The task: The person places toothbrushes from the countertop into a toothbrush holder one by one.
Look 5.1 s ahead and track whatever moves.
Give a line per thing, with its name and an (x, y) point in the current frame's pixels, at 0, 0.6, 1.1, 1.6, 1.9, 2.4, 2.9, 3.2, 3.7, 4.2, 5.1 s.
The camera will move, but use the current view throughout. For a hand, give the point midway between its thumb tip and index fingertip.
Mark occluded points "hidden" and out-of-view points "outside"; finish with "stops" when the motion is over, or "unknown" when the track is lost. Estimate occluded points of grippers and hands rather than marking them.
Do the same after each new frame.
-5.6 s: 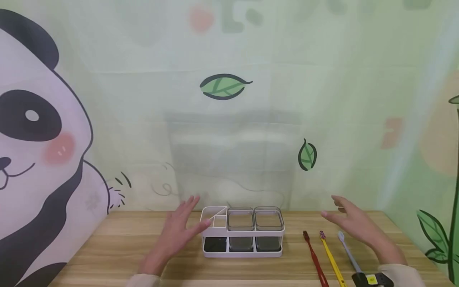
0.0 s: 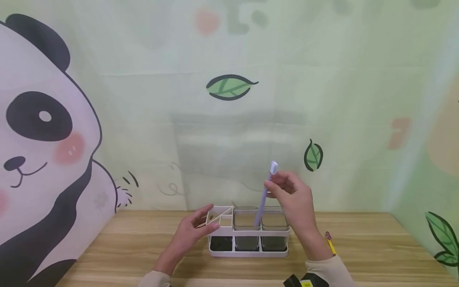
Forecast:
light blue toothbrush: (265, 195) (242, 194) (234, 198) (229, 208) (227, 214) (225, 218) stops
right hand: (262, 178) (241, 177) (233, 180) (226, 189) (223, 193) (221, 200) (221, 201) (220, 201) (219, 201) (223, 198) (264, 192)

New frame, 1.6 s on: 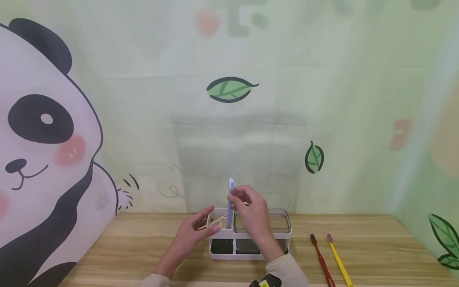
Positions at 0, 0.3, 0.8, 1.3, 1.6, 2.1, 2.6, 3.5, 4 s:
light blue toothbrush: (229, 210) (228, 216) (226, 220) stops
right hand: (226, 191) (224, 195) (222, 202) (222, 203) (221, 203) (220, 203) (224, 200) (265, 194) (295, 196)

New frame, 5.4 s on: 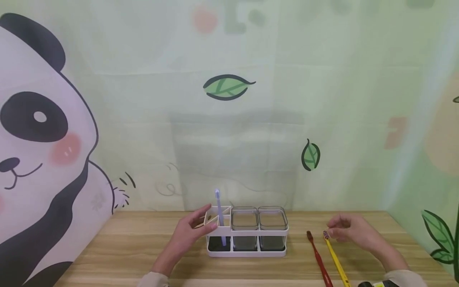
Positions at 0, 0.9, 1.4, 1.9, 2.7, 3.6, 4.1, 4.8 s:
yellow toothbrush: (336, 259) (336, 259) (336, 259) (336, 259) (338, 259) (347, 258) (351, 250) (354, 240)
right hand: (318, 222) (321, 234) (318, 236) (318, 237) (318, 238) (320, 237) (322, 227) (320, 213)

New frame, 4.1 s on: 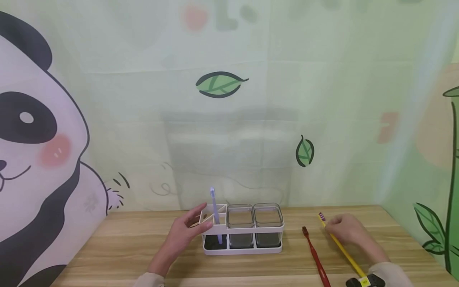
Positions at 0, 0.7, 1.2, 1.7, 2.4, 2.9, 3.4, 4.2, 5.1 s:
yellow toothbrush: (341, 248) (339, 238) (334, 229) (316, 220) (285, 205) (253, 200) (234, 198) (227, 201) (223, 215)
right hand: (317, 223) (315, 209) (314, 203) (298, 197) (276, 184) (252, 181) (235, 177) (228, 181) (220, 194)

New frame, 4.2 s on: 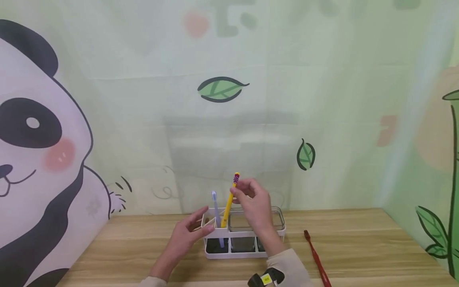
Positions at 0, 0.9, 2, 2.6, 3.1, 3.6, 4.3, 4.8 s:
yellow toothbrush: (229, 204) (225, 218) stops
right hand: (229, 184) (222, 197) (223, 202) (226, 197) (236, 190) (255, 191) (280, 195) (290, 204)

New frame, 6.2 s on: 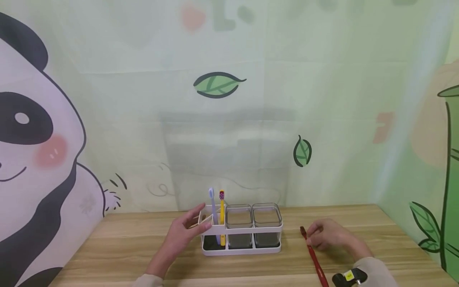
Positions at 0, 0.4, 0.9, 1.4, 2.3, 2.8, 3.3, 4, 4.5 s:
dark red toothbrush: (313, 256) (313, 256) (317, 254) (319, 249) (315, 225) (309, 212) (292, 201) (257, 193) (241, 192)
right hand: (299, 231) (299, 232) (299, 232) (300, 224) (299, 202) (297, 190) (285, 181) (256, 176) (242, 174)

